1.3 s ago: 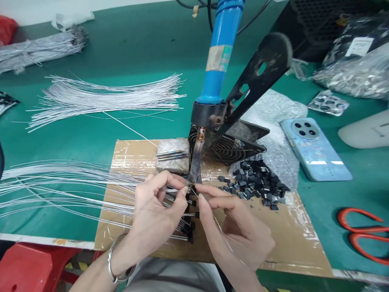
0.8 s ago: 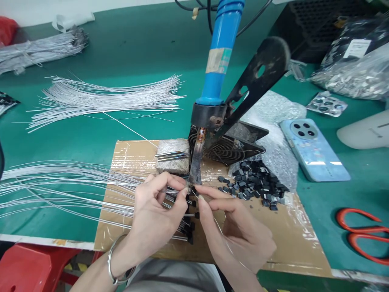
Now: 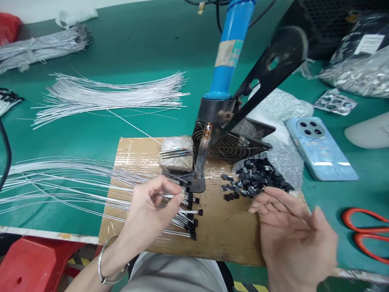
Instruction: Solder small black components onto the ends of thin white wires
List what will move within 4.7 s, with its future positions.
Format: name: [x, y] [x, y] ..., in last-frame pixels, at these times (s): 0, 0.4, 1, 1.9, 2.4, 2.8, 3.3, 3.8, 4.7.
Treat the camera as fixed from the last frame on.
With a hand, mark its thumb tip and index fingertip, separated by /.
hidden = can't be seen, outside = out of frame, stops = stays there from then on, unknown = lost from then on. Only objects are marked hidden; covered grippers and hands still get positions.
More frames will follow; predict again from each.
thin silver solder wire: [289, 211] [279, 215] [267, 207] hidden hidden [231, 251] [220, 248] [234, 257] [243, 251]
pair of thin white wires: [113, 114] [113, 114] [113, 115] [99, 106] [80, 177] [87, 195] [85, 219] [102, 210] [104, 214]
left hand: [181, 195]/[180, 200] [175, 202]/[182, 205] [143, 121]/[150, 122] [141, 116]/[137, 116] [149, 215]/[143, 221] [169, 220]/[166, 223] [163, 216]/[167, 204] [182, 219]/[185, 227] [187, 216]/[185, 225]
right hand: [317, 207]/[269, 193] [301, 207]/[254, 198] [276, 199]/[250, 200] [263, 196]/[246, 200] [240, 217]/[221, 223] [199, 225]/[198, 240] [195, 224]/[194, 238] [201, 227]/[190, 226] [210, 221]/[198, 228]

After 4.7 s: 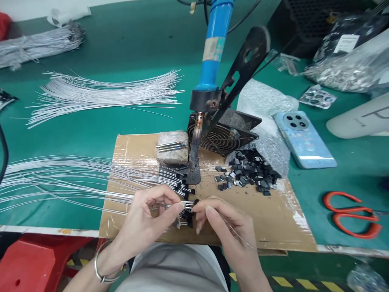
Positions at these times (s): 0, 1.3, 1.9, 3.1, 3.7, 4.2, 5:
thin silver solder wire: [234, 231] [228, 224] [234, 222] [228, 225] [226, 223] [225, 227] [226, 226]
left hand: [184, 204]/[181, 213] [186, 206]/[183, 218] [185, 212]/[182, 224] [186, 204]/[183, 215] [182, 199]/[178, 212] [184, 201]/[181, 213] [184, 200]/[181, 213]
right hand: [205, 207]/[193, 214] [198, 209]/[194, 210] [199, 213]/[193, 217] [199, 204]/[194, 210] [201, 201]/[192, 198] [194, 205]/[189, 204] [194, 206]/[190, 204]

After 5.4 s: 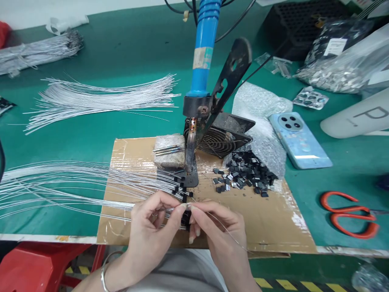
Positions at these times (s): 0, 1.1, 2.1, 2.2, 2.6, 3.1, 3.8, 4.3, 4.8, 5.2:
thin silver solder wire: [225, 229] [231, 222] [222, 225] [221, 225] [246, 221] [254, 216] [231, 224] [231, 226] [238, 222] [237, 227]
small black component: hidden hidden hidden hidden [217, 181] [219, 185] [190, 203] [190, 204] [198, 201] [192, 201]
left hand: [180, 206]/[179, 214] [181, 211]/[181, 221] [181, 205]/[182, 215] [180, 203]/[181, 213] [180, 201]/[183, 205] [180, 201]/[183, 205] [181, 202]/[185, 206] [182, 203]/[185, 209] [182, 202]/[184, 209] [185, 204]/[188, 213]
right hand: [192, 211]/[189, 210] [195, 213]/[193, 220] [193, 208]/[188, 209] [196, 207]/[188, 207] [217, 181]/[217, 179] [220, 185]/[220, 182] [191, 206]/[190, 208] [192, 207]/[191, 210] [202, 200]/[199, 199] [197, 202]/[194, 201]

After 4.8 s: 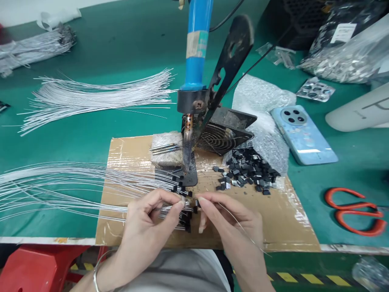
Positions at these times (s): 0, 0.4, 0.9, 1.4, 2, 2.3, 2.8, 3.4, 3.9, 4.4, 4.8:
thin silver solder wire: [238, 223] [237, 228] [235, 229] [231, 223] [220, 221] [222, 214] [224, 212] [223, 211] [221, 211] stops
pair of thin white wires: [101, 205] [103, 204] [103, 203] [103, 200] [101, 189] [101, 190] [101, 195] stops
small black component: [197, 202] [190, 202] [189, 202] [189, 197] [187, 183] [187, 178] stops
left hand: [180, 202]/[182, 210] [183, 205]/[186, 215] [184, 204]/[185, 215] [182, 198]/[183, 206] [181, 185]/[182, 190] [180, 181]/[180, 185] [178, 178]/[179, 182] stops
right hand: [200, 200]/[198, 199] [195, 202]/[192, 202] [194, 204]/[191, 202] [223, 203]/[211, 198] [202, 201]/[206, 210] [203, 190]/[209, 202] [203, 188]/[208, 198] [201, 188]/[208, 199] [201, 187]/[207, 199] [201, 189]/[207, 201] [199, 190]/[205, 201]

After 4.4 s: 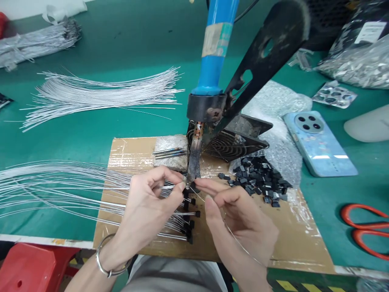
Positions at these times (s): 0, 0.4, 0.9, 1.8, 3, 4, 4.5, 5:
thin silver solder wire: [229, 229] [227, 229] [227, 231] [227, 232] [226, 237] stops
right hand: [206, 199]/[213, 213] [204, 200]/[211, 213] [204, 200]/[210, 213] [202, 201]/[209, 214] [201, 202]/[204, 209] [198, 202]/[202, 207] stops

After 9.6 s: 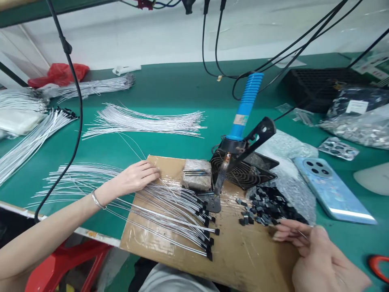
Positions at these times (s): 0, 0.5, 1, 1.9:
thin silver solder wire: [303, 235] [264, 278] [249, 271] [255, 258]
pair of thin white wires: [142, 158] [151, 189] [145, 193] [149, 212]
left hand: [154, 177]/[161, 178] [173, 206]/[178, 211] [199, 239]/[209, 233] [212, 234]/[217, 243]
right hand: [310, 225]/[288, 227] [236, 240]/[218, 248] [217, 239]/[215, 248] [225, 240]/[230, 254]

